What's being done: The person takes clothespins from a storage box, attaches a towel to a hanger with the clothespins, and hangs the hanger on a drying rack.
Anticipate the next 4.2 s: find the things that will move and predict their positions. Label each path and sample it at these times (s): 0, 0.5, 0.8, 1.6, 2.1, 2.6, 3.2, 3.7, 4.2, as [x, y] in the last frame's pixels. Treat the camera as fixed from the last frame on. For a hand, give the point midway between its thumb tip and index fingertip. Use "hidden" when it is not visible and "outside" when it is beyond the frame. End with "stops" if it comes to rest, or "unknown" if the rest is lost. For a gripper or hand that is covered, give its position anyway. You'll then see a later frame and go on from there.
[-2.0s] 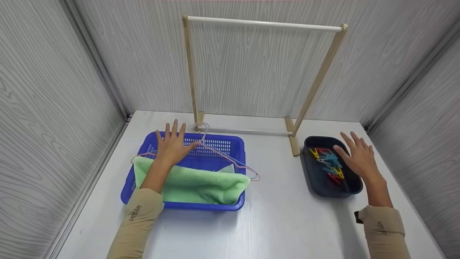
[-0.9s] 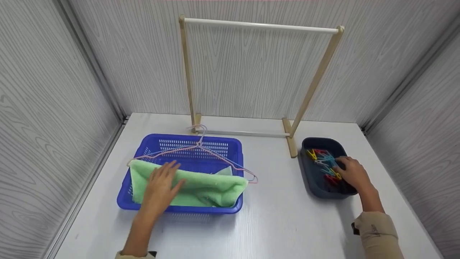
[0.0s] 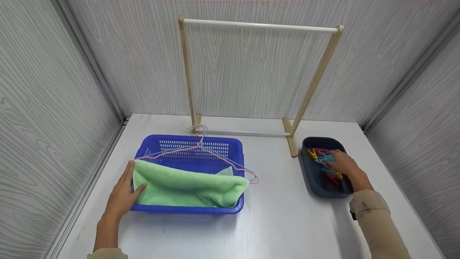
right hand: [322, 154] [320, 154] [320, 153] [317, 154] [320, 159] [319, 162] [319, 164] unknown

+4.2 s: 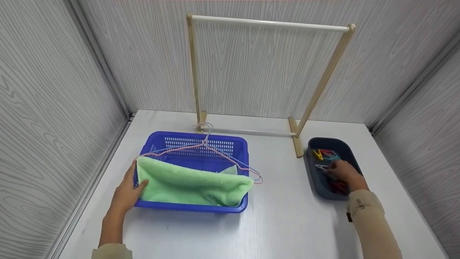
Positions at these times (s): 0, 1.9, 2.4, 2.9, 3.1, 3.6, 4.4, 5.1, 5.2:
gray clothespin: [322, 168] [321, 166] [322, 164] [324, 157] stops
right hand: [325, 166] [321, 162] [322, 157] [326, 151] stops

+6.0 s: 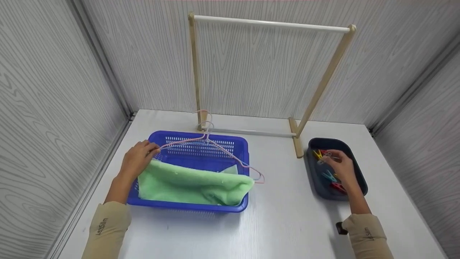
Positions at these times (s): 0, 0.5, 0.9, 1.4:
left hand: [157, 148] [152, 146] [147, 144] unknown

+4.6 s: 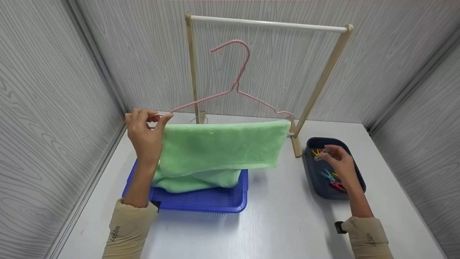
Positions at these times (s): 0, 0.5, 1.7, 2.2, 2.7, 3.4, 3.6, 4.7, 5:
pink wire hanger: [236, 89] [239, 90] [241, 95] [241, 94] [241, 95] [241, 96] [242, 97] [246, 106] [246, 107]
gray clothespin: [321, 154] [321, 153] [315, 144] [312, 142] [308, 140] [306, 135] [305, 134] [299, 137] [299, 137]
left hand: [162, 114] [167, 115] [169, 117] [169, 117] [169, 117] [169, 118] [169, 118] [169, 123] [170, 124]
right hand: [321, 148] [320, 147] [317, 138] [315, 136] [311, 136] [309, 133] [307, 132] [299, 134] [297, 134]

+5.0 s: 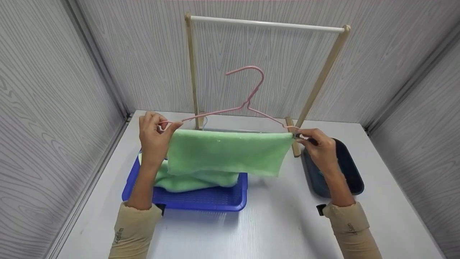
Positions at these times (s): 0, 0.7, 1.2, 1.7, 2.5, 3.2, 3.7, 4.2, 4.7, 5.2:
gray clothespin: [298, 136] [300, 134] [300, 134] [301, 135] [301, 136] [303, 137] [303, 139] [304, 141] stops
right hand: [296, 133] [301, 128] [301, 129] [302, 130] [303, 130] [310, 131] [317, 129] [322, 132] [323, 142] [318, 149]

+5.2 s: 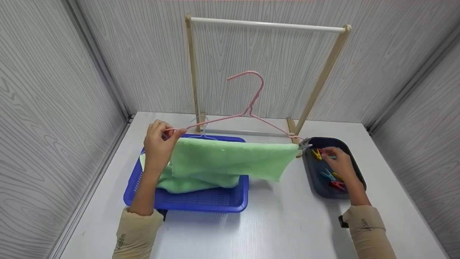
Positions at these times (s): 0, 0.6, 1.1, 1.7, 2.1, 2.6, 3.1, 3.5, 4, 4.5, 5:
gray clothespin: [305, 145] [305, 145] [305, 146] [305, 146] [304, 146] [304, 146] [304, 144] [303, 144] [303, 143] [302, 141] [299, 136]
teal clothespin: [328, 175] hidden hidden hidden [327, 166] [327, 159] [324, 158] [321, 157] [317, 154] [317, 154] [313, 154]
right hand: [319, 150] [319, 158] [320, 165] [322, 167] [322, 162] [323, 155] unknown

